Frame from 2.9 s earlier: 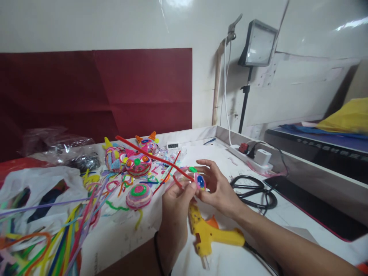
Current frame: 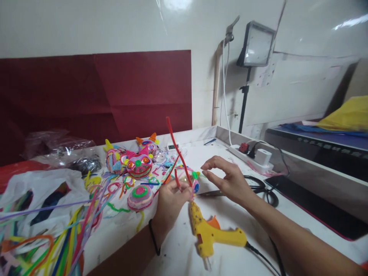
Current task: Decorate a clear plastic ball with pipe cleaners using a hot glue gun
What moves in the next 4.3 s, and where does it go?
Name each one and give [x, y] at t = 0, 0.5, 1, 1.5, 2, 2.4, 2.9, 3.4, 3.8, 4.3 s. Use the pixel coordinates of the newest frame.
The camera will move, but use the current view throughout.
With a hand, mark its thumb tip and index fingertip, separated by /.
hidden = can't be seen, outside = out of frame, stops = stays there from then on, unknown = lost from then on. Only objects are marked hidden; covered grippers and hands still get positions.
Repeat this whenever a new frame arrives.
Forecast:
clear plastic ball with blue eyes and green nose: [187, 179] [188, 181] [190, 183] [192, 183] stops
red pipe cleaner: [183, 161] [179, 165] [194, 165] [205, 163] [208, 161] [220, 164] [222, 159] [223, 160] [223, 162] [222, 164]
left hand: [191, 189]/[191, 193] [192, 190]/[190, 192] [193, 196]/[194, 194] [194, 196]/[194, 197] [195, 197]/[196, 198] [195, 198]/[195, 199] [194, 199]/[195, 200] [195, 200]/[195, 201] stops
right hand: [205, 171]/[203, 171] [202, 180]/[195, 180] [199, 185]/[191, 185] [199, 185]/[197, 186] [200, 185]/[199, 188] [200, 183]/[200, 188] [200, 183]/[197, 186] [202, 184]/[197, 187] [200, 184]/[197, 188] [200, 185]/[197, 191]

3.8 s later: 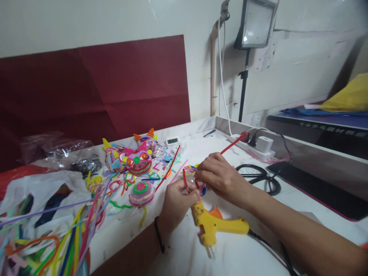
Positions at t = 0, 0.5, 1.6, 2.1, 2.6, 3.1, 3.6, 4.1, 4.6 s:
clear plastic ball with blue eyes and green nose: [192, 178] [193, 178] [194, 179] [195, 178] [195, 179] [196, 180] [195, 183] stops
red pipe cleaner: [222, 153] [221, 154] [222, 158] [223, 159] [223, 160] [226, 162] [226, 161] [219, 154] [212, 151]
right hand: [199, 177]/[197, 180] [199, 177]/[197, 183] [199, 176]/[197, 180] [202, 173]/[196, 180] [202, 174]/[197, 180] [202, 173]/[199, 179] [202, 175]/[199, 176] [199, 173]/[197, 178] [202, 174]/[190, 177]

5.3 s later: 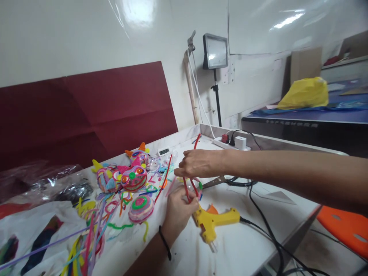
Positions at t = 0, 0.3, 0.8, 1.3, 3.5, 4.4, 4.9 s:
clear plastic ball with blue eyes and green nose: [192, 188] [192, 187] [188, 183] [189, 185] [175, 177] [170, 191] [174, 192]
red pipe cleaner: [193, 184] [193, 183] [189, 173] [189, 167] [172, 159] [166, 170] [175, 171]
yellow hot glue gun: [210, 220] [210, 220] [210, 220] [210, 220] [206, 222] [208, 189] [206, 185]
left hand: [195, 199]/[195, 200] [195, 199]/[195, 201] [192, 194]/[191, 195] [193, 190]/[192, 192] [178, 176]/[174, 181] [171, 193]/[170, 197] [176, 196]/[174, 200]
right hand: [186, 173]/[183, 177] [186, 174]/[187, 176] [190, 170]/[194, 172] [198, 181]/[197, 183] [218, 226]/[205, 220] [206, 201]/[201, 197] [204, 197]/[202, 201]

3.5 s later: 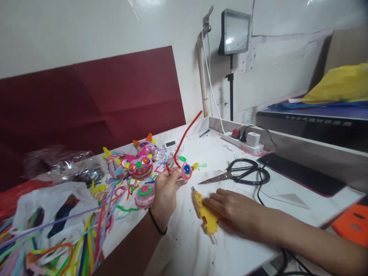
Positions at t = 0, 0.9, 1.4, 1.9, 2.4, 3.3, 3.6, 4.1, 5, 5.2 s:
clear plastic ball with blue eyes and green nose: [180, 169] [174, 181] [178, 183] [179, 185] stops
red pipe cleaner: [177, 151] [171, 162] [180, 163] [185, 163] [186, 164] [188, 164] [188, 164] [185, 165] [181, 165] [181, 164]
yellow hot glue gun: [208, 214] [214, 184] [212, 180] [211, 182] [211, 182] [211, 182] [212, 182] [212, 183] [210, 186] [207, 187]
left hand: [182, 169]/[179, 173] [175, 184]/[174, 187] [180, 187]/[177, 191] [180, 189]/[178, 193] stops
right hand: [220, 219]/[207, 212] [209, 195]/[205, 191] [208, 191]/[205, 194] [207, 192]/[207, 197] [207, 194]/[202, 192] [209, 194]/[207, 194] [209, 195]/[204, 190] [209, 195]/[202, 187] [208, 197]/[206, 198] [205, 196]/[207, 196]

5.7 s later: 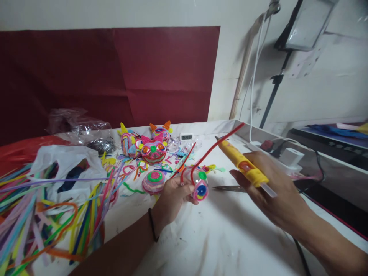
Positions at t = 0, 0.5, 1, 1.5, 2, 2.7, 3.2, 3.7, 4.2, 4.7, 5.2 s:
clear plastic ball with blue eyes and green nose: [196, 183] [186, 175] [190, 178] [190, 179] [191, 178] [191, 175] [192, 176] [195, 175] [199, 180] [198, 183] [194, 185]
red pipe cleaner: [202, 159] [186, 154] [193, 155] [201, 161] [201, 162] [202, 161] [200, 160] [200, 161] [203, 163] [198, 167] [193, 170]
yellow hot glue gun: [244, 164] [227, 218] [226, 232] stops
left hand: [196, 186]/[194, 188] [187, 177]/[184, 180] [192, 182]/[189, 184] [194, 188]/[194, 188] [194, 190]/[193, 190] [194, 190]/[193, 190] [195, 188]/[191, 189] [199, 190]/[193, 189] [187, 179]/[195, 188] [195, 178]/[188, 173] [189, 173]/[182, 175]
right hand: [237, 176]/[237, 172] [241, 224]/[226, 217] [222, 204]/[210, 200] [198, 178]/[195, 182] [200, 180]/[196, 185] [195, 184]/[195, 159] [195, 185]/[192, 160] [196, 185]/[190, 163] [203, 186]/[195, 163] [198, 190]/[189, 165] [194, 195]/[187, 170]

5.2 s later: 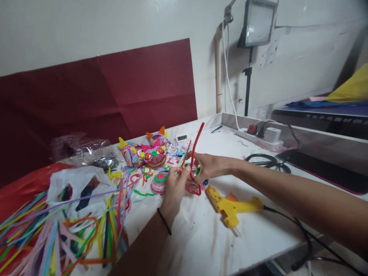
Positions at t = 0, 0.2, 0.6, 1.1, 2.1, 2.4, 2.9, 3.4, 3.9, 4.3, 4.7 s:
clear plastic ball with blue eyes and green nose: [195, 176] [196, 173] [193, 178] [196, 177] [203, 172] stops
red pipe cleaner: [192, 163] [192, 165] [191, 167] [184, 170] [193, 169] [193, 168] [196, 169] [197, 169] stops
left hand: [189, 166]/[184, 170] [187, 166]/[183, 168] [192, 171]/[186, 155] [184, 167]/[176, 152] [183, 169]/[187, 166] [186, 169]/[189, 168] [189, 172]/[193, 172] [188, 172]/[195, 172] stops
right hand: [196, 183]/[187, 165] [198, 182]/[187, 164] [198, 190]/[184, 167] [201, 189]/[185, 163] [211, 184]/[192, 158] [211, 184]/[192, 158] [212, 183]/[193, 159] [213, 183]/[194, 160] stops

